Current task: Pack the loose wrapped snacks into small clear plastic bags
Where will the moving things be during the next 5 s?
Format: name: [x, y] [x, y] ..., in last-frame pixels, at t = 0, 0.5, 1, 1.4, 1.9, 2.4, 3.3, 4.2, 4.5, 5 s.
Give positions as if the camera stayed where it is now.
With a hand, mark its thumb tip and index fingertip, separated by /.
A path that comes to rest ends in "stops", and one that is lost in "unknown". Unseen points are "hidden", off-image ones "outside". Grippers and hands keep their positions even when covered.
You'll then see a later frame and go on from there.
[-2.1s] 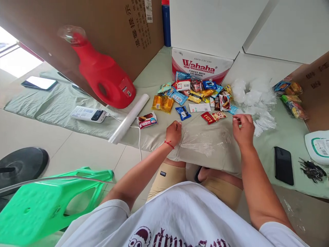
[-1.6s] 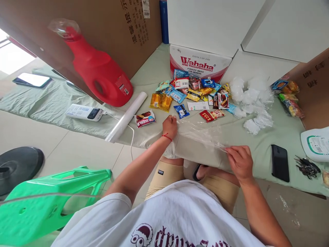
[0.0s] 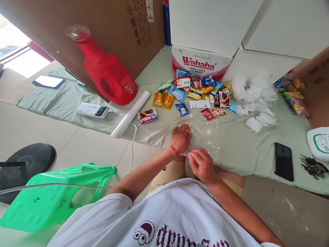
clear plastic wrap sheet: [202, 137] [196, 136] [199, 140] [199, 140] [199, 140] [199, 140] [201, 138] [195, 133] [197, 131] [200, 128]
pair of orange snack packets: [163, 100] [163, 100] [163, 100] [160, 97] [169, 97] [196, 131] stops
left hand: [191, 131]/[192, 129] [179, 131]/[179, 121] [181, 133]/[181, 123] [181, 133]/[181, 123] unknown
right hand: [189, 155]/[185, 152] [215, 148]/[217, 138] [176, 105]/[170, 102] [165, 94]/[159, 91] [172, 99]/[168, 92] [199, 137]/[197, 121] [207, 168]/[206, 157] [210, 130]/[211, 133] [217, 130]/[213, 125] [203, 130]/[195, 127]

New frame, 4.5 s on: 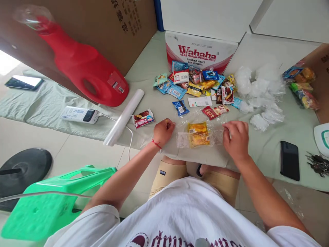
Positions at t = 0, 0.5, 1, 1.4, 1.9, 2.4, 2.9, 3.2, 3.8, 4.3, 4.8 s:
clear plastic wrap sheet: [199, 134] [203, 130] [204, 132] [201, 136] [202, 136] [202, 137] [211, 135] [211, 136] [194, 132] [193, 130] [209, 141]
pair of orange snack packets: [198, 134] [198, 132] [199, 134] [199, 135] [198, 136] [198, 137] [201, 132] [200, 132] [194, 132] [193, 130] [209, 141]
left hand: [174, 123]/[172, 127] [197, 146]/[202, 141] [197, 139]/[200, 134] [196, 140]/[197, 138] [190, 137]/[182, 130] [179, 125]/[179, 127] [203, 135]/[206, 136] [207, 144]/[207, 135] [206, 147]/[206, 143] [191, 137]/[189, 134] [217, 165]/[221, 165]
right hand: [222, 133]/[217, 127] [206, 133]/[197, 130] [199, 114]/[198, 113] [205, 135]/[197, 132] [202, 141]/[192, 133] [203, 145]/[191, 135] [205, 147]/[195, 143] [226, 128]/[226, 122] [201, 128]/[201, 130] [198, 127]/[196, 128] [222, 143]/[211, 139]

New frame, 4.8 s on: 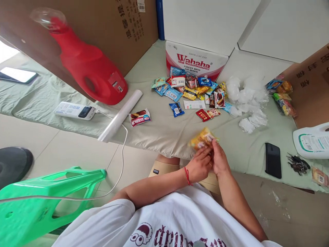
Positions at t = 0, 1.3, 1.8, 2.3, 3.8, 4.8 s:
clear plastic wrap sheet: [202, 139] [282, 103] [279, 98] [275, 97] [278, 99] [278, 99]
pair of orange snack packets: [202, 139] [282, 103] [279, 98] [275, 97] [278, 99] [278, 99]
clear plastic wrap sheet: [235, 111] [235, 111] [235, 111] [235, 111] [238, 112] [216, 145]
left hand: [209, 162]/[213, 163] [175, 135]/[178, 133] [174, 135]/[177, 134] [175, 135]/[177, 134] [175, 148]/[180, 149] [209, 143]/[205, 142]
right hand: [213, 141]/[203, 139] [279, 102]/[279, 104] [285, 99]/[296, 100] [275, 99]/[286, 96] [240, 116]/[237, 113] [227, 147]/[226, 148]

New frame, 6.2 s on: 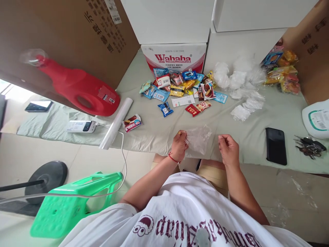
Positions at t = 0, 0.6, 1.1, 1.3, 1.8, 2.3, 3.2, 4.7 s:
clear plastic wrap sheet: [198, 139] [195, 135] [199, 134] [198, 136] [197, 134] [202, 135] [194, 138] [190, 135]
left hand: [188, 129]/[185, 137] [177, 133]/[174, 137] [173, 129]/[171, 133] [174, 129]/[172, 133] [178, 121]/[175, 124] [197, 133]/[193, 140] [170, 122]/[169, 129] [173, 144]/[172, 136]
right hand: [218, 136]/[217, 138] [210, 137]/[211, 135] [225, 139]/[224, 138] [217, 130]/[219, 124] [213, 139]/[211, 139] [195, 144]/[193, 144] [214, 128]/[215, 133] [187, 110]/[189, 105]

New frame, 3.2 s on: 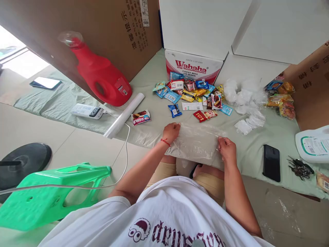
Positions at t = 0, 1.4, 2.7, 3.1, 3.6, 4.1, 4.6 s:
clear plastic wrap sheet: [197, 143] [194, 139] [190, 136] [194, 138] [190, 142] stops
orange snack packet: [200, 92] [200, 92] [200, 92] [200, 92] [200, 92] [200, 99] [184, 136]
left hand: [179, 123]/[176, 129] [178, 144]/[178, 137] [174, 145]/[171, 138] [186, 133]/[189, 128] [178, 132]/[178, 122] [177, 132]/[178, 122] [175, 131]/[178, 123]
right hand: [219, 136]/[218, 142] [197, 115]/[199, 111] [214, 147]/[207, 144] [176, 155]/[174, 144] [202, 107]/[199, 105] [198, 104]/[200, 96] [184, 126]/[184, 119]

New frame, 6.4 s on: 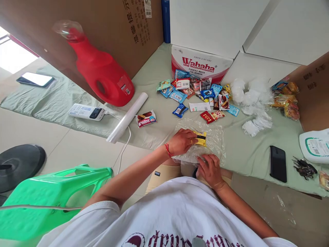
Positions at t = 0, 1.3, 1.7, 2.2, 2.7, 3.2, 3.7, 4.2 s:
clear plastic wrap sheet: [202, 143] [201, 139] [203, 138] [201, 136] [195, 138] stops
left hand: [194, 144]/[199, 143] [187, 135]/[191, 133] [197, 138]/[199, 137] [194, 142]/[198, 137] [191, 140]/[195, 138] [179, 132]/[177, 126] unknown
right hand: [200, 166]/[195, 160] [200, 134]/[197, 135] [211, 128]/[211, 128] [201, 125]/[201, 125] [199, 142]/[192, 135] [201, 145]/[190, 138] [200, 145]/[188, 139] [198, 144]/[189, 143]

